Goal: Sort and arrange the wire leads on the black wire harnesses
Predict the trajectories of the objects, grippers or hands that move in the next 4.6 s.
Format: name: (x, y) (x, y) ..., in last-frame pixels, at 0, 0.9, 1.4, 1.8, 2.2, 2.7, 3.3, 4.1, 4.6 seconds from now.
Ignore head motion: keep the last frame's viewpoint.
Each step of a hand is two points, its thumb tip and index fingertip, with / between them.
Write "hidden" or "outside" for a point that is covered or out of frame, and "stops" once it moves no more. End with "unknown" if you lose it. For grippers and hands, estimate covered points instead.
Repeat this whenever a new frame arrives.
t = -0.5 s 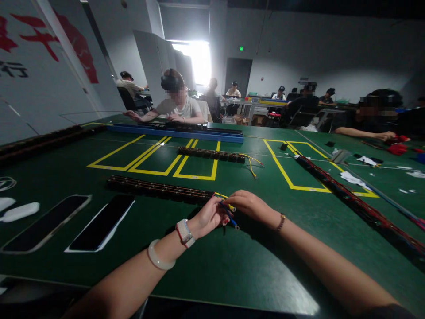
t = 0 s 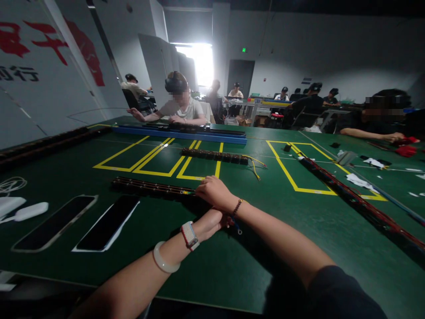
left hand: (229, 212)/(233, 211) (231, 206)/(234, 210) (226, 209)/(221, 217) (230, 207)/(219, 215) (219, 196)/(215, 199) (231, 210)/(234, 207) (227, 207)/(225, 214) (233, 202)/(233, 210) (232, 201)/(229, 212)
right hand: (196, 193)/(200, 195) (238, 201)/(239, 201) (237, 201)/(239, 202) (238, 202)/(239, 202) (238, 202)/(239, 202) (237, 201)/(239, 202) (229, 210)/(234, 209) (233, 208)/(232, 209) (232, 215)/(228, 212)

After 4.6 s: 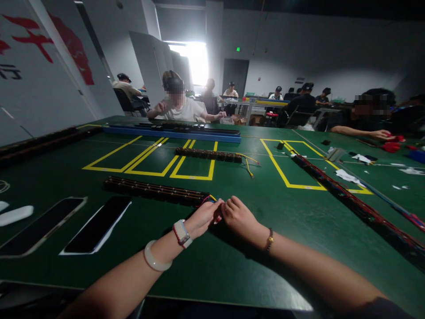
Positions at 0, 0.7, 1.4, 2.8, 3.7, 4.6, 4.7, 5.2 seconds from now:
left hand: (224, 199)/(221, 210) (222, 200)/(225, 210) (220, 202)/(222, 209) (220, 208)/(225, 210) (223, 207)/(226, 208) (219, 206)/(212, 217) (219, 208)/(212, 214) (216, 197)/(211, 200)
right hand: (224, 212)/(221, 209) (226, 221)/(234, 218) (237, 194)/(241, 197) (206, 191)/(205, 190) (222, 194)/(223, 188) (229, 198)/(232, 200) stops

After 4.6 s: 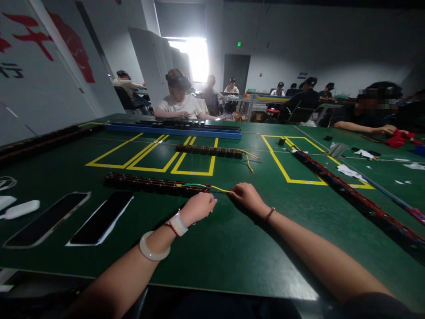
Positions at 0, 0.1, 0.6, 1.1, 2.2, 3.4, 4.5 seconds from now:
left hand: (219, 200)/(213, 211) (219, 202)/(213, 208) (217, 191)/(211, 195) (217, 192)/(220, 180) (224, 201)/(224, 202) (224, 195)/(222, 208) (222, 196)/(222, 204)
right hand: (229, 193)/(232, 195) (230, 193)/(233, 195) (230, 193)/(233, 195) (230, 193)/(232, 195) (221, 202)/(229, 202) (223, 210)/(222, 205) (235, 191)/(241, 195)

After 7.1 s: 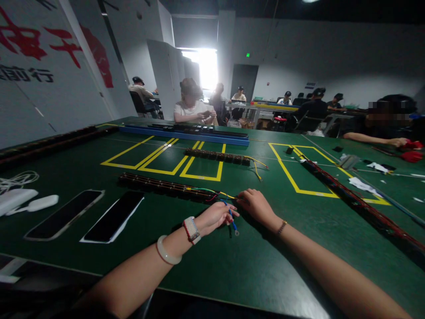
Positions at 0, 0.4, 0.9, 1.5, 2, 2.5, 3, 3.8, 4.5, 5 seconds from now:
left hand: (232, 207)/(235, 210) (228, 205)/(224, 216) (231, 207)/(222, 215) (223, 195)/(221, 186) (231, 207)/(234, 205) (229, 200)/(228, 199) (230, 208)/(228, 214) (233, 201)/(237, 209) (233, 203)/(232, 212) (235, 201)/(236, 214)
right hand: (239, 201)/(240, 199) (240, 198)/(242, 199) (241, 198)/(243, 199) (241, 198)/(243, 200) (241, 198)/(242, 200) (235, 204)/(239, 201) (227, 213)/(237, 211) (232, 210)/(233, 211) (233, 215)/(232, 211) (243, 204)/(250, 208)

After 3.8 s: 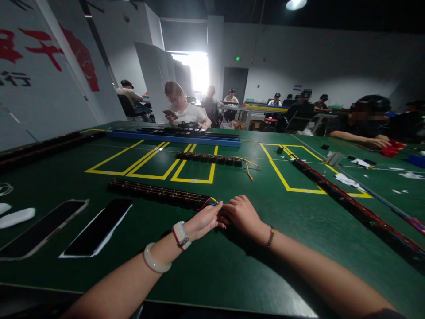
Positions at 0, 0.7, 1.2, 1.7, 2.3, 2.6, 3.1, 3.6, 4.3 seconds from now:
left hand: (225, 203)/(228, 211) (225, 206)/(224, 215) (226, 204)/(227, 216) (226, 207)/(232, 217) (222, 203)/(228, 215) (225, 210)/(225, 213) (224, 219)/(226, 220) (221, 215)/(218, 217) (173, 198)/(171, 194)
right hand: (224, 212)/(225, 213) (224, 218)/(224, 214) (235, 205)/(242, 210) (235, 194)/(238, 192) (231, 213)/(221, 210) (222, 194)/(217, 191) (201, 194)/(199, 193) (231, 200)/(230, 198) (233, 199)/(230, 198)

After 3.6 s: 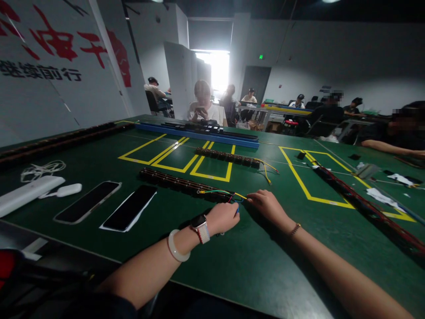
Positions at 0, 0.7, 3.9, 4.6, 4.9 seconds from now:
black wire harness with yellow, green and blue leads: (191, 187) (194, 189) (233, 161) stops
long black harness with red wires: (371, 211) (371, 211) hidden hidden (366, 176)
left hand: (238, 214)/(235, 215) (197, 190)/(194, 187) unknown

